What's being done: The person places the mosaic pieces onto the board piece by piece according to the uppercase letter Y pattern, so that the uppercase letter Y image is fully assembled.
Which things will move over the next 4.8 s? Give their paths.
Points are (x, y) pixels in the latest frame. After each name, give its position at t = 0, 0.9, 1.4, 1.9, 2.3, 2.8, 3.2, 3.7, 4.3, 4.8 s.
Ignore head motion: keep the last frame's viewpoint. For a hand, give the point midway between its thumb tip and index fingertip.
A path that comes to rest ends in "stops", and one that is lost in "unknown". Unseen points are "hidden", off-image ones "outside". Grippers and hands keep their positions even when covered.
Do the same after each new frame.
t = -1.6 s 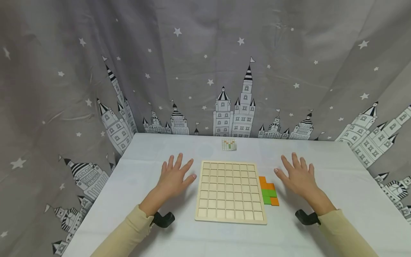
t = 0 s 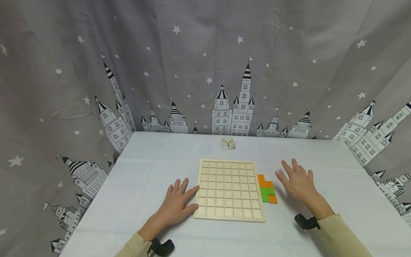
right hand: (271, 167) (271, 169) (269, 176) (265, 181) (264, 184) (264, 187) (264, 189) (264, 191) (263, 191) (266, 190)

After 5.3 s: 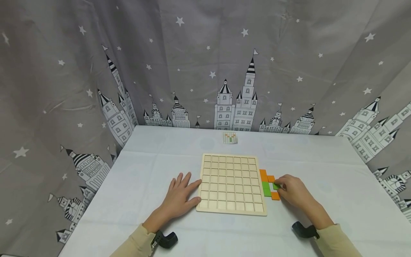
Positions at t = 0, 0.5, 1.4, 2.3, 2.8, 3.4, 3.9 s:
green square mosaic tile: (277, 186) (275, 186) (261, 180) (243, 188) (237, 189) (232, 192) (231, 193)
right hand: (268, 187) (267, 186) (254, 183) (235, 190) (229, 193) (225, 195) (224, 196)

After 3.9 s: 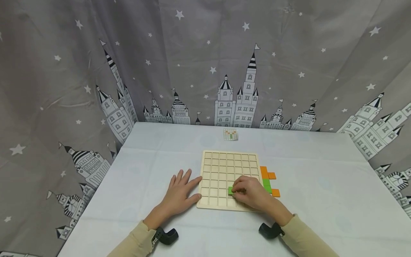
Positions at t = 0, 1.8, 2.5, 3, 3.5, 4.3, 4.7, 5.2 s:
right hand: (224, 194) (224, 194) (242, 184) (260, 180) (264, 184) (259, 190) stops

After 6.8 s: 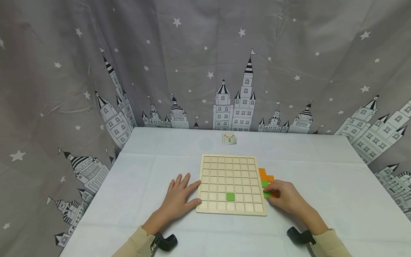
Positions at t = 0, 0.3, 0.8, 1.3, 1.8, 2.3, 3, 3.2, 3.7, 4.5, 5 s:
green square mosaic tile: (267, 195) (267, 194) (259, 188) (245, 185) (233, 186) stops
right hand: (258, 196) (257, 194) (249, 188) (236, 184) (224, 186) stops

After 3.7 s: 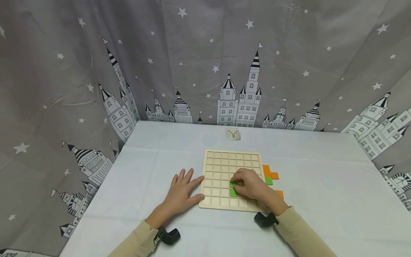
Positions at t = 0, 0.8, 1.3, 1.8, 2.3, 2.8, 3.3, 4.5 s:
right hand: (225, 184) (225, 183) (226, 183) (240, 177) (254, 176) (263, 178) (263, 179) (260, 182)

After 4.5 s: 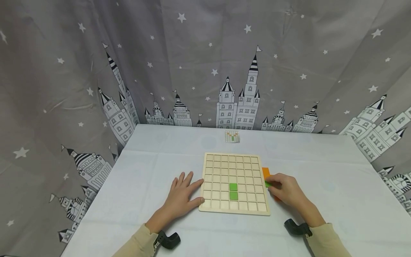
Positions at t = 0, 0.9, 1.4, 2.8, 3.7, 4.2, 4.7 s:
green square mosaic tile: (268, 184) (268, 185) (268, 184) (270, 187) (264, 183) (249, 179) (238, 177)
right hand: (260, 184) (259, 184) (259, 184) (259, 187) (254, 182) (239, 178) (229, 178)

